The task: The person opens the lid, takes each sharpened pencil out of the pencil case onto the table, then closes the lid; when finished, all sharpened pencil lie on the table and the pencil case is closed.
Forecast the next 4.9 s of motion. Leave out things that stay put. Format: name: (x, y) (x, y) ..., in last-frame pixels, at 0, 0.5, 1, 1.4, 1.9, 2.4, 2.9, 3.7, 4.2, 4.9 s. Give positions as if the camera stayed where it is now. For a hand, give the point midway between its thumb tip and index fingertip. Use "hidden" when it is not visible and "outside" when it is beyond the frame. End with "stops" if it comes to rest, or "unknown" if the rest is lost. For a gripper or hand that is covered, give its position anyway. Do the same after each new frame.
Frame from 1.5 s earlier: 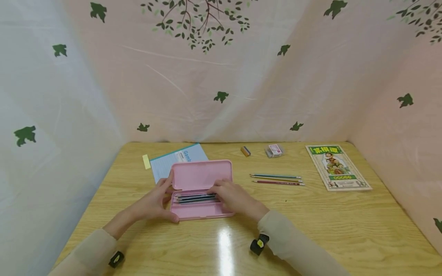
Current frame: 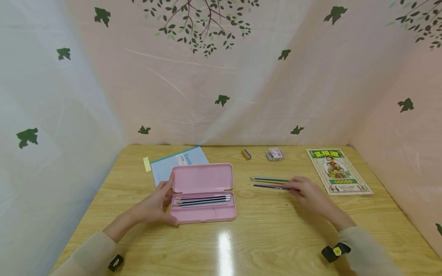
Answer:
right hand: (285, 189) (291, 190) (289, 191) (289, 190) (289, 190) (287, 188) (256, 185) (221, 202) (218, 201) (217, 200)

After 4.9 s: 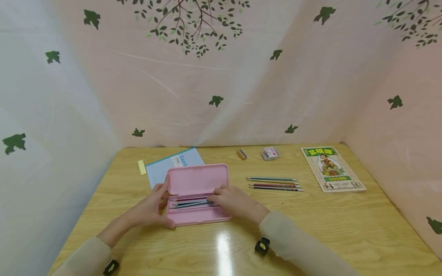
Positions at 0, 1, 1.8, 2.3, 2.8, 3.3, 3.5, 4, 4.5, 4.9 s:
teal pencil: (197, 205) (198, 204) (220, 186) (257, 185) (272, 189) (273, 192) stops
right hand: (213, 202) (212, 202) (237, 189) (270, 188) (287, 193) (289, 195) stops

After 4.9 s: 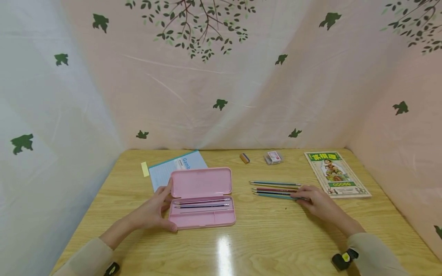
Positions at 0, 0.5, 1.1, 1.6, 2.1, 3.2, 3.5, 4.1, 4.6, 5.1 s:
right hand: (294, 199) (294, 198) (282, 193) (254, 192) (230, 197) (214, 204) stops

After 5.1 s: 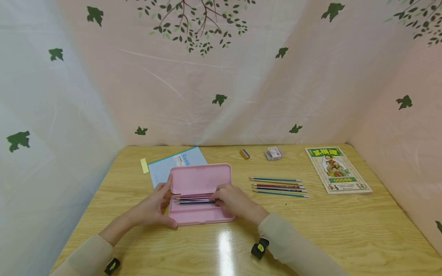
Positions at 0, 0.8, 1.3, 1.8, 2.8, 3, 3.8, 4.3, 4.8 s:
black striped pencil: (200, 202) (221, 188) (255, 184) (277, 192) (278, 196) stops
right hand: (213, 202) (237, 191) (268, 189) (288, 195) (291, 199) (291, 200) (287, 195) (247, 189) (217, 197)

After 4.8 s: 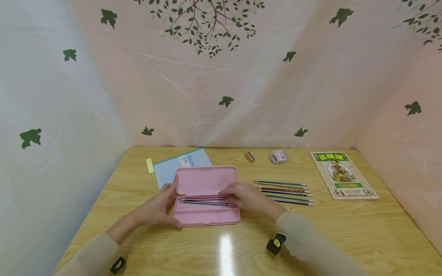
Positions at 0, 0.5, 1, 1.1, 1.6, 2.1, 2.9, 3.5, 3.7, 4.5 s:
navy striped pencil: (207, 203) (206, 203) (205, 205) (205, 206) (204, 206) (206, 205) (258, 199) (282, 204) stops
right hand: (223, 198) (219, 204) (220, 205) (220, 205) (220, 206) (222, 205) (275, 202) (300, 207) stops

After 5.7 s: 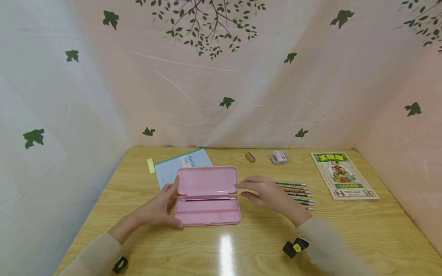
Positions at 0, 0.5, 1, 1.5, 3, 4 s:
red striped pencil: (208, 199) (208, 199) (207, 200) (207, 203) (206, 204) (270, 195)
right hand: (239, 193) (221, 201) (219, 203) (218, 204) (219, 203) (283, 198)

